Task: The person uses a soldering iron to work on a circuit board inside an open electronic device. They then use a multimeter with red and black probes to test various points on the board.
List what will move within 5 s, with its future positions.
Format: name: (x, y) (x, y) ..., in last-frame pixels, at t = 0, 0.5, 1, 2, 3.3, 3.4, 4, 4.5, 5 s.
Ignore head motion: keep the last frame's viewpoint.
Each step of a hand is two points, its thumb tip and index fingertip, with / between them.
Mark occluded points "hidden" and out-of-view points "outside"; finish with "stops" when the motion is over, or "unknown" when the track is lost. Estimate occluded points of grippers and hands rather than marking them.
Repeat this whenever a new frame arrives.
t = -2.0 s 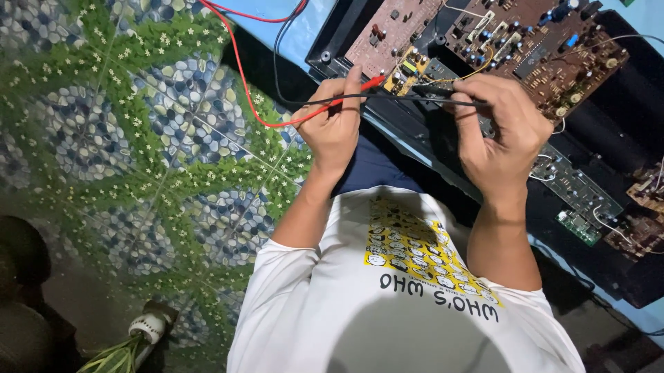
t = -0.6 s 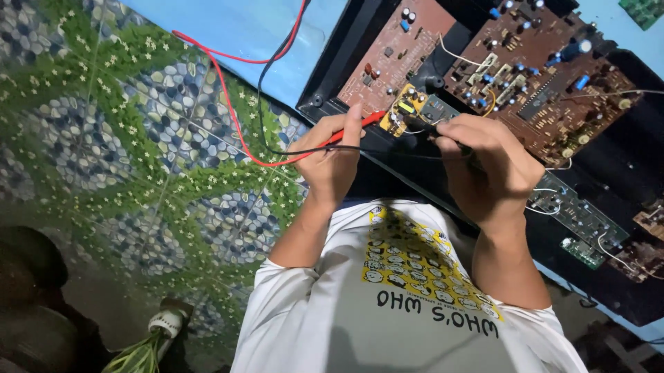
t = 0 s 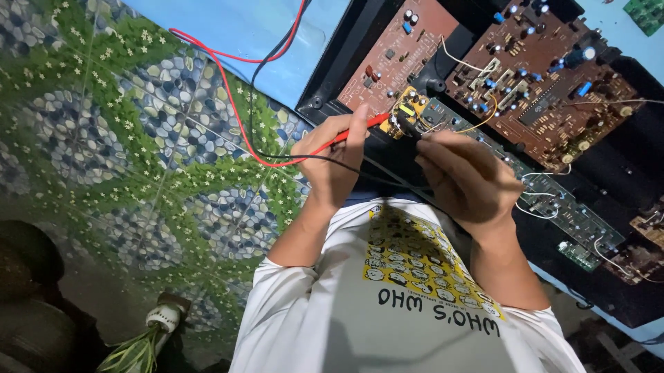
red multimeter probe: (361, 126) (358, 132) (358, 133) (354, 134) (354, 134) (356, 133) (356, 133) (354, 132) (351, 143)
black multimeter probe: (427, 144) (417, 153) (420, 153) (419, 146) (420, 148) (420, 147) (419, 147) (419, 146) (433, 157)
left hand: (363, 107)/(367, 128) (360, 116)/(368, 130) (362, 111)/(366, 127) (361, 111)/(364, 132) (360, 109)/(363, 131) (361, 109)/(363, 132) (361, 110)/(365, 130) (360, 110)/(365, 127) (351, 125)/(352, 141)
right hand: (424, 153)/(421, 147) (421, 177)/(411, 163) (422, 167)/(417, 160) (420, 151)/(416, 150) (421, 153)/(416, 150) (421, 155)/(415, 150) (422, 158)/(415, 153) (421, 154)/(415, 149) (435, 165)/(434, 162)

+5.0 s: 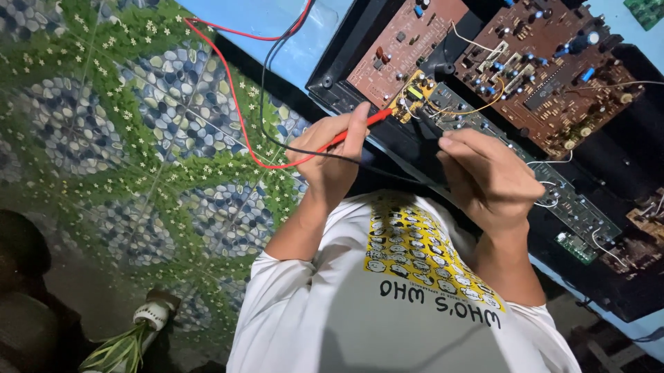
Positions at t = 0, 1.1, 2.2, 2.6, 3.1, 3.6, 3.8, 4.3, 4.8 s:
red multimeter probe: (361, 125) (366, 129) (372, 119) (381, 115) stops
black multimeter probe: (443, 141) (451, 165) (469, 173) (476, 149) (471, 145) (457, 127) (453, 127) stops
left hand: (361, 106)/(362, 123) (361, 108)/(366, 131) (375, 104)/(374, 108) (388, 99)/(389, 104) (391, 97)/(392, 100) (395, 95)/(389, 105) (394, 95)/(389, 102) (393, 96)/(390, 99) (395, 100)/(396, 90)
right hand: (444, 149)/(444, 147) (454, 184)/(445, 166) (479, 195)/(473, 185) (480, 156)/(487, 147) (476, 154)/(483, 144) (460, 138)/(465, 129) (458, 135)/(462, 129) (454, 136)/(455, 128) (463, 137)/(458, 126)

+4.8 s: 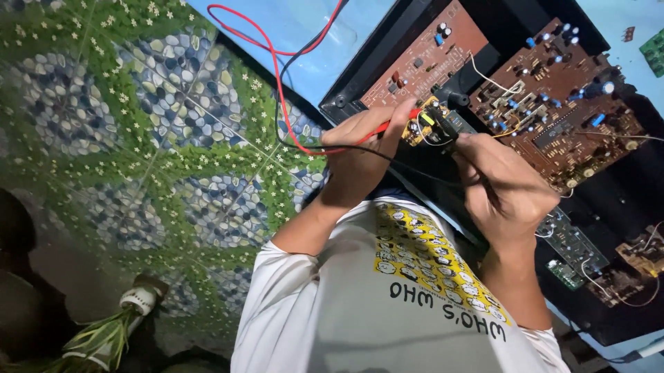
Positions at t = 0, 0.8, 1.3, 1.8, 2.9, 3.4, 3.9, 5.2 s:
red multimeter probe: (390, 123) (390, 122) (393, 120) (392, 120) (395, 123) (385, 139) (455, 108) (481, 68)
black multimeter probe: (458, 141) (458, 140) (459, 137) (456, 135) (460, 140) (469, 145) (596, 112) (584, 66)
left hand: (406, 112)/(408, 102) (407, 117)/(415, 101) (411, 108)/(413, 103) (414, 97)/(410, 114) (415, 97)/(414, 118) (393, 122)/(388, 142) (465, 101)/(467, 85) (500, 60)/(499, 54)
right hand: (469, 154)/(466, 144) (461, 149)/(464, 139) (464, 150)/(464, 141) (458, 147)/(456, 140) (460, 153)/(458, 145) (467, 164)/(464, 160) (595, 119)/(612, 109) (614, 49)/(621, 45)

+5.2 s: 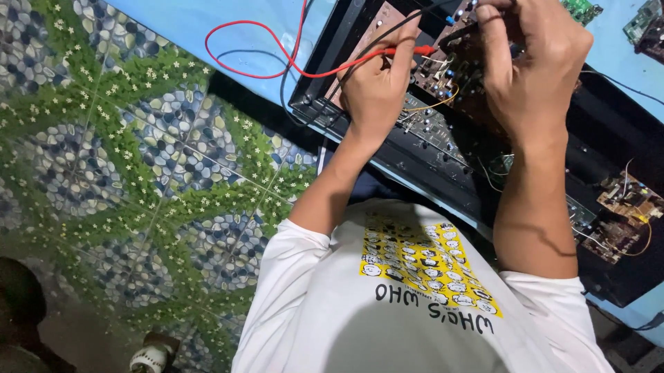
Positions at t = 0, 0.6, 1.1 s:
right hand: (488, 8)/(491, 3) (479, 2)/outside (474, 5)/outside

